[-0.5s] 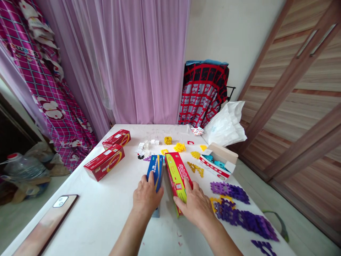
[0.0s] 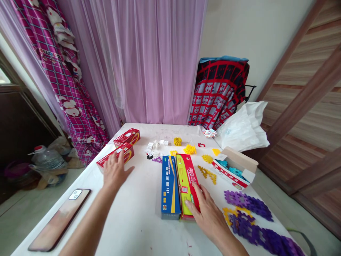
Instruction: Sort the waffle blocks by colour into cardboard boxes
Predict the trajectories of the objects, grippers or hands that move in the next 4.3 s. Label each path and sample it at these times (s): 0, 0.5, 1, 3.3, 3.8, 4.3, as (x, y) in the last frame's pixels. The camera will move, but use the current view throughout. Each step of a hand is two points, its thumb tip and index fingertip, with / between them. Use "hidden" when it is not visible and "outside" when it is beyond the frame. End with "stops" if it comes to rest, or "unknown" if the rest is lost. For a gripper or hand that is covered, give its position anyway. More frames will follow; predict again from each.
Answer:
red and lime-green cardboard box: (188, 184) (186, 182) (187, 180) (184, 170) stops
dark red cardboard box: (117, 157) (135, 169) (155, 180) (155, 167) stops
left hand: (134, 167)/(124, 153) (132, 178)/(122, 166) (158, 205)/(150, 180) unknown
right hand: (189, 199)/(193, 184) (187, 196)/(191, 181) (186, 199)/(191, 180) (236, 171)/(232, 162) (238, 171)/(230, 161) (235, 173)/(228, 164)

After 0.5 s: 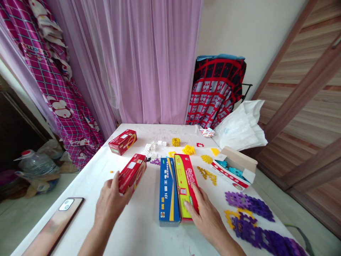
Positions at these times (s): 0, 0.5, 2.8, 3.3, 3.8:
red and lime-green cardboard box: (186, 186) (187, 183) (184, 172) stops
dark red cardboard box: (132, 174) (154, 186) (153, 170) stops
left hand: (129, 184)/(117, 171) (158, 212)/(149, 186) unknown
right hand: (188, 201)/(191, 184) (187, 204)/(191, 182) (237, 172)/(232, 162) (238, 172)/(230, 161) (235, 173)/(228, 164)

